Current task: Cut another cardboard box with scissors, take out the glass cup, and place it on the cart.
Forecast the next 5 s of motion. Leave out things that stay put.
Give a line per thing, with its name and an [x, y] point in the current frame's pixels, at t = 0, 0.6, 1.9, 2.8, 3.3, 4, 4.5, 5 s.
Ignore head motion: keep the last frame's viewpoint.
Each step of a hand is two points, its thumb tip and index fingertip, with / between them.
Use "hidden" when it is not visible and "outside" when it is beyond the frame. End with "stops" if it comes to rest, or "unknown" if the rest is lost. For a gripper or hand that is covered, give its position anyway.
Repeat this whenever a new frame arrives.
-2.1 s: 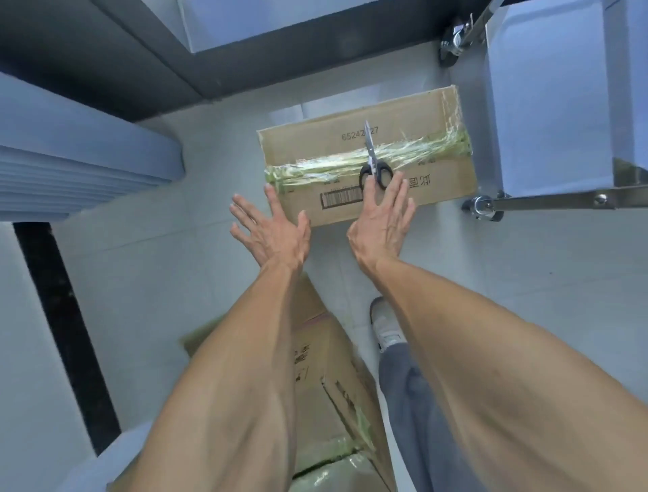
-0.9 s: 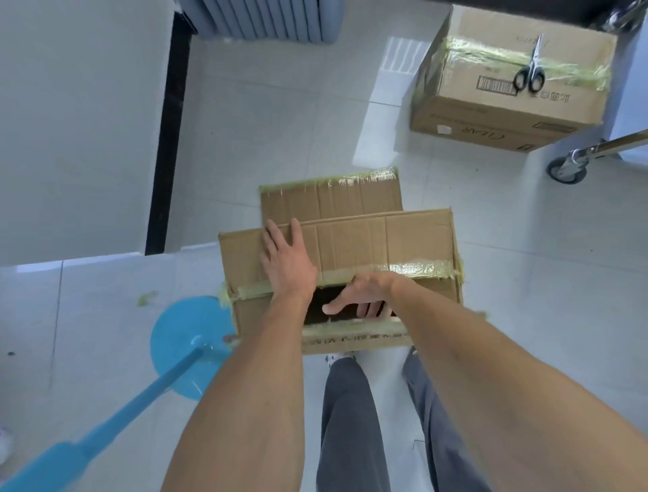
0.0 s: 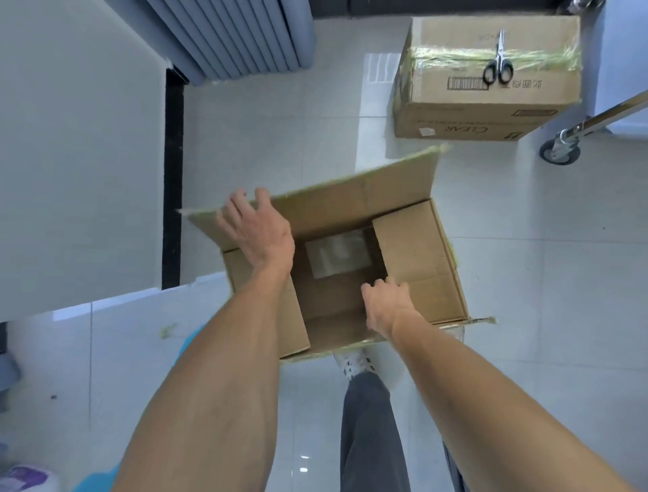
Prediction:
cardboard box with purple stripe: [339, 269] [340, 271] [342, 275] [344, 291] [341, 286] [340, 281] [331, 252] [174, 270]
left hand: [271, 215]/[264, 200] [318, 304]/[312, 300] [314, 317]/[307, 293] [354, 343]/[335, 330] [282, 251]/[265, 220] [299, 319]/[286, 290] [265, 316]/[251, 299] [168, 286]/[137, 274]
right hand: [375, 313]/[369, 294] [373, 321]/[376, 300] [406, 312]/[406, 298] [392, 376]/[398, 344] [371, 218]/[344, 181] [336, 343]/[335, 320] [326, 320]/[325, 316] [260, 194]/[269, 219]

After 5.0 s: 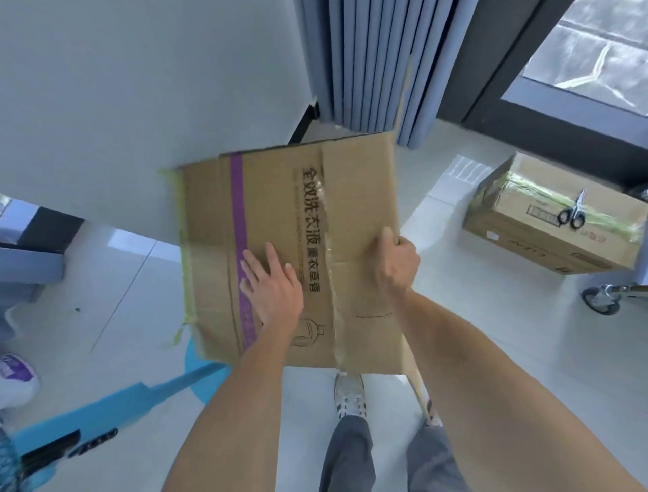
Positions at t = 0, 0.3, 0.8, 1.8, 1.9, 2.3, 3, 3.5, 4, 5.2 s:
cardboard box with purple stripe: [299, 256] [323, 284] [328, 281] [346, 246] [346, 245] [353, 245] [354, 255] [338, 271] [338, 251] [338, 251]
taped CLEAR cardboard box: [559, 215] [559, 215] [559, 215] [559, 215] [559, 215] [559, 215] [559, 215] [559, 215] [559, 215] [507, 230]
black-handled scissors: [575, 211] [575, 211] [575, 211] [575, 211] [575, 211] [575, 211] [575, 211] [575, 211] [575, 211] [616, 212]
left hand: [284, 265]/[265, 246] [339, 314]/[331, 304] [335, 306]/[328, 292] [363, 242]/[360, 230] [371, 254]/[367, 242] [357, 311]/[353, 341] [318, 330]/[303, 337] [345, 307]/[323, 299] [456, 175]/[443, 145] [541, 180]/[506, 178]
right hand: [390, 232]/[385, 251] [406, 270]/[421, 275] [371, 263]/[367, 248] [375, 234]/[375, 214] [380, 247]/[376, 225] [388, 274]/[376, 245] [376, 311]/[372, 282] [389, 283]/[377, 262] [533, 211]/[542, 195] [607, 222]/[617, 225]

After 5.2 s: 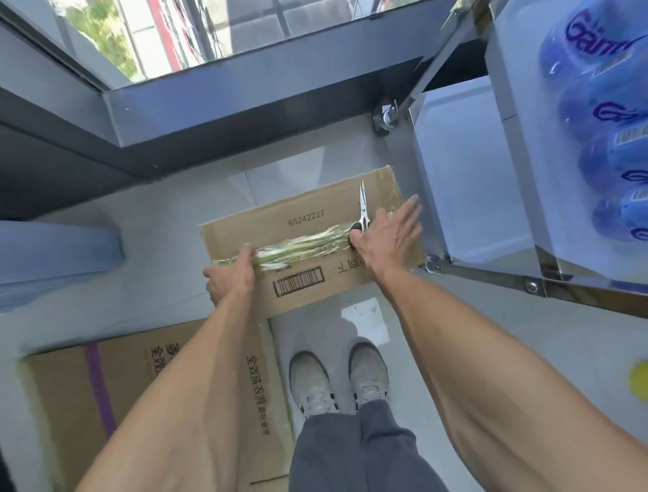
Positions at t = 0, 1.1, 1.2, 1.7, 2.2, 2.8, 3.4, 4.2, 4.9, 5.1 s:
taped CLEAR cardboard box: [309, 243] [326, 290] [330, 297] [348, 315] [382, 342] [374, 389] [374, 387] [383, 384] stops
black-handled scissors: [362, 215] [399, 286] [404, 297] [431, 333] [473, 362] [458, 374] [427, 380] [366, 394] [365, 383] [360, 396]
left hand: [252, 251]/[217, 272] [257, 292]/[223, 302] [260, 298]/[226, 306] [278, 309]/[248, 311] [314, 349]/[282, 351] [323, 429]/[294, 442] [318, 421]/[284, 432] [374, 428]/[380, 431] [339, 407]/[346, 396] [335, 420]/[344, 413]
right hand: [363, 235]/[377, 227] [391, 301]/[407, 299] [394, 311]/[411, 309] [421, 347]/[438, 351] [464, 378]/[480, 381] [454, 395]/[470, 389] [441, 411]/[455, 390] [370, 402]/[371, 407] [397, 386]/[387, 370] [393, 395]/[378, 392]

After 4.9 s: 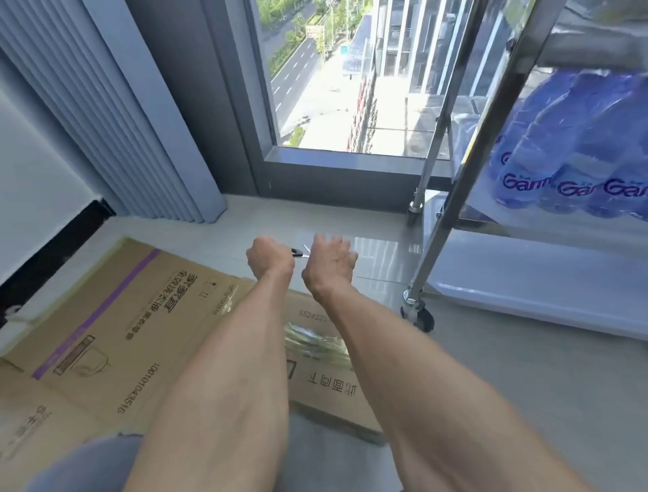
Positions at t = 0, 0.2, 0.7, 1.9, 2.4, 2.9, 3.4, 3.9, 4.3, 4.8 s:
taped CLEAR cardboard box: [319, 355] [319, 355] [316, 354] [303, 368] [309, 361] [313, 365] [305, 363] [307, 369] [307, 368] [302, 367]
black-handled scissors: [300, 254] [292, 275] [263, 293] [203, 330] [191, 339] [210, 348] [243, 354] [300, 357] [331, 361] [373, 369]
left hand: [274, 250]/[282, 252] [264, 264]/[272, 275] [241, 319]/[230, 339] [213, 343]/[202, 351] [209, 345]/[206, 355] [209, 341]/[203, 352] [214, 351]/[203, 354] [260, 350]/[252, 342] [278, 352]/[263, 340] [320, 360]/[314, 351]
right hand: [320, 263]/[319, 248] [314, 279]/[304, 278] [278, 297]/[272, 300] [233, 322]/[232, 326] [214, 326]/[211, 329] [231, 333]/[232, 331] [257, 335]/[253, 330] [308, 346]/[306, 334] [342, 347]/[336, 336] [385, 358]/[377, 354]

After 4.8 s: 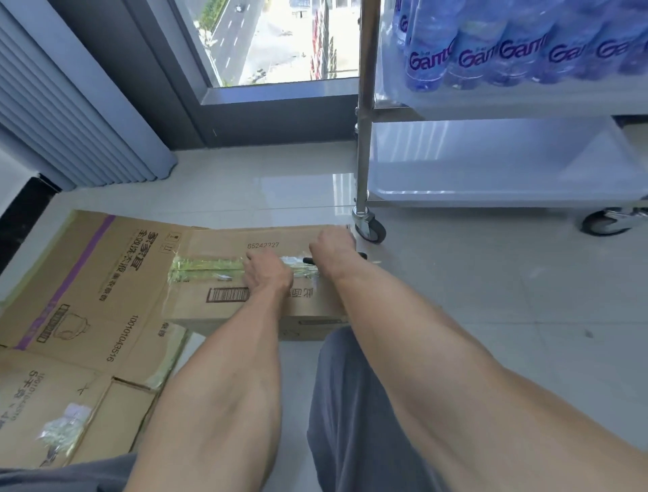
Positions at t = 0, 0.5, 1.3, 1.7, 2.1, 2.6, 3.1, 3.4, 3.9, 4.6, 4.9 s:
taped CLEAR cardboard box: [258, 279] [259, 278] [264, 279] [264, 279] [264, 279] [264, 279] [264, 279] [264, 279] [271, 273] stops
black-handled scissors: [314, 261] [323, 259] [308, 201] [234, 221] [179, 232] [138, 270] [149, 377] [179, 365] [153, 350] stops
left hand: [273, 269]/[268, 264] [303, 264]/[301, 267] [297, 242]/[307, 251] [245, 244]/[249, 246] [199, 249]/[204, 246] [154, 291]/[161, 289] [165, 399]/[162, 398] [191, 379]/[193, 388] [137, 278]/[147, 264] [232, 259]/[219, 254] [241, 269]/[183, 262]
right hand: [327, 253]/[322, 253] [333, 254]/[328, 251] [313, 196]/[338, 163] [279, 199]/[276, 212] [242, 229]/[237, 228] [180, 268]/[180, 273] [178, 366]/[172, 368] [206, 365]/[202, 371] [184, 269]/[177, 274] [250, 249]/[254, 233] [251, 267]/[254, 236]

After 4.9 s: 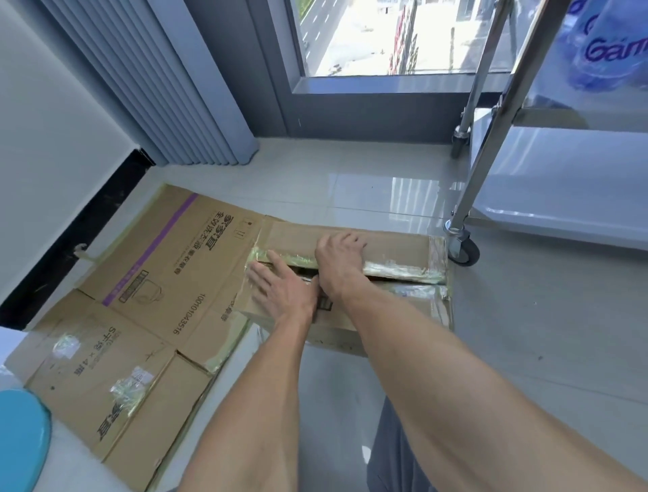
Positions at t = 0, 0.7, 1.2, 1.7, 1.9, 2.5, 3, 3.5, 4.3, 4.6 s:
taped CLEAR cardboard box: [344, 284] [349, 283] [348, 286] [357, 280] [355, 279] [364, 280] stops
black-handled scissors: [233, 355] [233, 355] [233, 355] [233, 355] [233, 355] [232, 362] [238, 365] [163, 323] [239, 302] [248, 301]
left hand: [319, 272]/[262, 255] [268, 257]/[259, 270] [259, 257]/[259, 269] [255, 259]/[259, 275] [208, 300]/[221, 298] [197, 353]/[191, 352] [194, 373]/[194, 376] [193, 318]/[194, 320] [260, 300]/[257, 306] [264, 313]/[265, 305]
right hand: [330, 273]/[337, 239] [297, 253]/[281, 238] [292, 228]/[285, 230] [289, 240]/[282, 240] [278, 254]/[272, 238] [257, 356]/[254, 356] [257, 358]/[262, 355] [222, 303]/[223, 297] [261, 284]/[267, 284] [264, 286]/[278, 286]

